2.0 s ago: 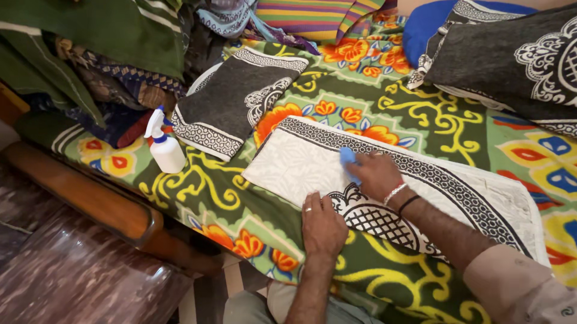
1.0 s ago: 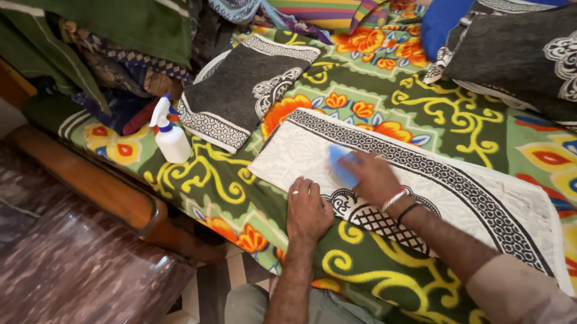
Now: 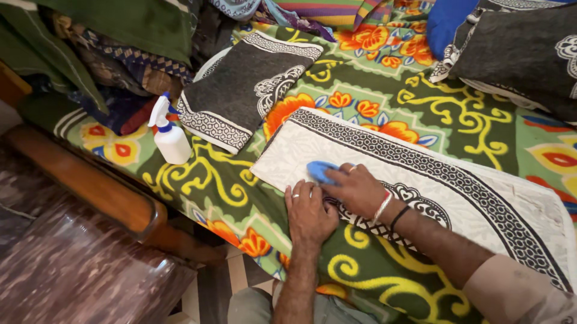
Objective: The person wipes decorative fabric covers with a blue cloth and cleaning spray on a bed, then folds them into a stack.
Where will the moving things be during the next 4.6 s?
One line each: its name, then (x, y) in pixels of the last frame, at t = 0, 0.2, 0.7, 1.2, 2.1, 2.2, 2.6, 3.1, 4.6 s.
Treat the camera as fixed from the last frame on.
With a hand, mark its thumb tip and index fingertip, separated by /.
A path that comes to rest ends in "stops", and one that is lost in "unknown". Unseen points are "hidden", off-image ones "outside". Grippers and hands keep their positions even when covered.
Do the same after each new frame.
blue cleaning cloth: (322, 172) (352, 144) (338, 147) (347, 141) (290, 149) (271, 167) (273, 157) (277, 154) (284, 142)
left hand: (326, 204)/(319, 191) (325, 206)/(318, 193) (320, 200)/(312, 190) (305, 197)/(291, 185) (300, 193)/(289, 182) (301, 193)/(286, 179) (302, 194)/(286, 179) (302, 195)/(284, 168) (301, 195)/(284, 168)
right hand: (341, 195)/(326, 186) (360, 159)/(350, 149) (341, 159)/(338, 150) (348, 153)/(349, 127) (304, 164)/(289, 153) (297, 180)/(278, 170) (297, 172)/(280, 163) (297, 169)/(284, 165) (301, 155)/(287, 150)

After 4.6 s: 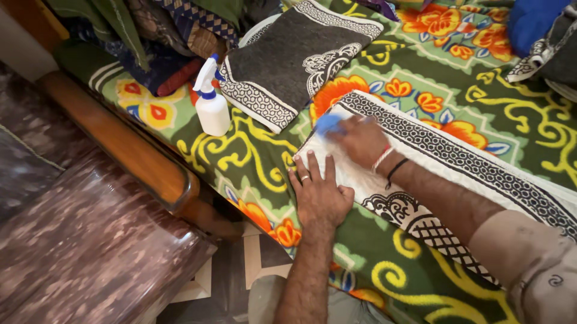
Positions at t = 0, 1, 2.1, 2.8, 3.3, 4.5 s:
blue cleaning cloth: (328, 125) (361, 165) (406, 206) (421, 213) (444, 224) (499, 254)
left hand: (342, 186)/(327, 153) (333, 181)/(316, 158) (342, 184)/(322, 155) (389, 200)/(389, 177) (412, 215)/(396, 179) (430, 212)/(426, 183)
right hand: (345, 142)/(330, 134) (363, 185)/(359, 173) (409, 233)/(399, 217) (411, 242)/(409, 225) (446, 251)/(445, 236) (497, 287)/(487, 264)

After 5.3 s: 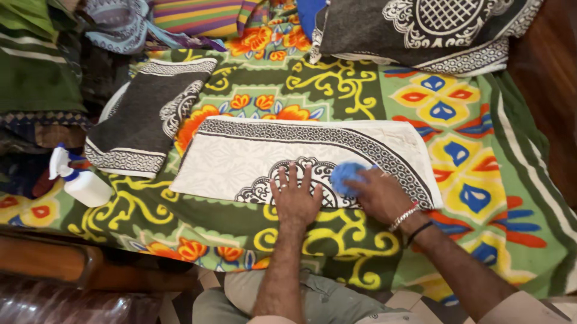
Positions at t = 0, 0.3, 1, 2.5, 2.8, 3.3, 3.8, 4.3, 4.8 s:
blue cleaning cloth: (347, 178) (360, 143) (348, 135) (212, 114) (179, 132) (322, 90) (338, 97) stops
left hand: (320, 187)/(308, 165) (319, 187)/(306, 166) (317, 189)/(302, 167) (313, 185)/(300, 162) (312, 183)/(301, 160) (310, 184)/(303, 161) (313, 186)/(304, 164) (305, 194)/(297, 177) (253, 186)/(245, 181)
right hand: (360, 197)/(348, 184) (370, 149)/(360, 137) (368, 148)/(356, 136) (222, 126)/(218, 117) (197, 129)/(192, 123) (327, 82)/(331, 80) (324, 146)/(329, 127) (341, 145)/(336, 140) (317, 217)/(308, 213)

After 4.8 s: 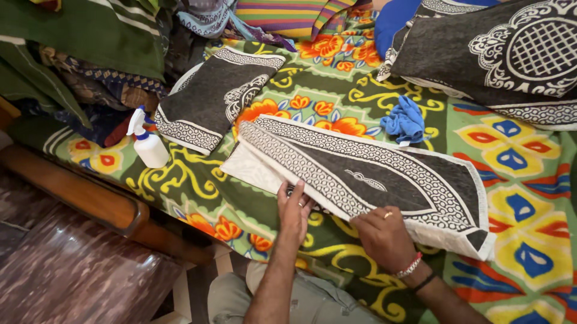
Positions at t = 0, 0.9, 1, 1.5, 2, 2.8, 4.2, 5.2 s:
black and white patterned fabric cover: (365, 183) (357, 190) (355, 190) (356, 191) (350, 137) (357, 113) (332, 110) (223, 52)
left hand: (300, 183)/(290, 177) (299, 220)/(272, 202) (305, 222)/(279, 202) (284, 209)/(245, 187) (240, 163)/(230, 127) (171, 116)/(157, 107) (177, 136)/(171, 123) (210, 120)/(169, 108)
right hand: (359, 228)/(352, 223) (364, 154)/(361, 144) (356, 142)/(351, 131) (370, 119)/(352, 107) (472, 55)/(471, 28) outside (507, 53)/(499, 49) (283, 33)/outside

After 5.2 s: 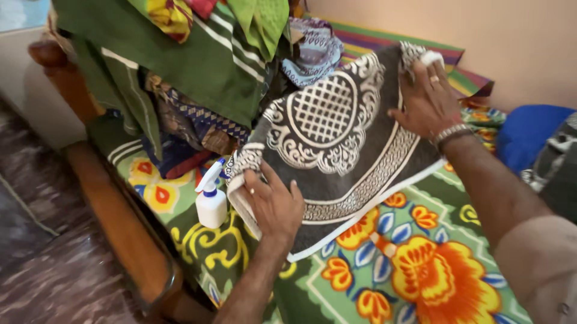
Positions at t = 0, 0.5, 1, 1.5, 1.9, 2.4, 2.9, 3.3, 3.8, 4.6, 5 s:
blue cleaning cloth: (516, 247) (516, 247) (516, 247) (571, 261) outside outside stops
black and white patterned fabric cover: (325, 117) (294, 136) (288, 147) stops
black and white patterned fabric cover: (563, 184) (563, 184) (563, 184) (563, 184) (563, 184) (563, 184) outside outside outside outside outside
left hand: (293, 183)/(259, 162) (281, 173)/(259, 163) (322, 218)/(305, 200) (413, 307)/(393, 272) (432, 319)/(421, 281) (448, 305)/(442, 280) (448, 307)/(440, 281) (454, 312)/(449, 280) (488, 289)/(476, 272) outside/(492, 291) outside/(496, 299)
right hand: (391, 115)/(404, 72) (310, 162)/(315, 147) (357, 224)/(356, 202) (500, 273)/(513, 254) outside (527, 232)/(524, 212) (553, 205)/(555, 209) outside outside/(555, 297) outside (518, 223)/(513, 219)

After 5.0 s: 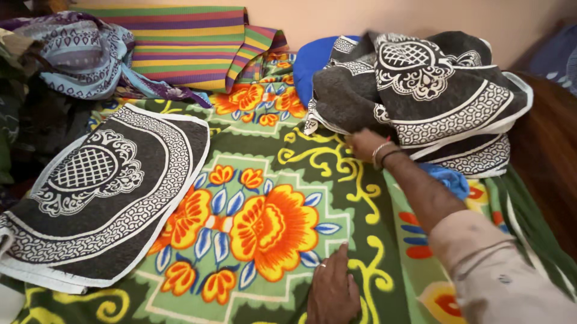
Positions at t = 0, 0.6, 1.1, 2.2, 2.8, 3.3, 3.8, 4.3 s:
black and white patterned fabric cover: (469, 157) (463, 152) (457, 156) (422, 35) hidden (371, 240) outside (338, 319)
left hand: (351, 279)/(343, 241) (353, 286)/(345, 248) (352, 282)/(343, 249) (336, 255)/(324, 229) (296, 169)/(241, 117) (240, 171)/(241, 147) outside (140, 246)/(145, 238)
right hand: (355, 149)/(351, 147) (368, 117)/(369, 112) (345, 125)/(357, 116) outside (325, 136)/(333, 113) (416, 204)/(417, 182) unknown

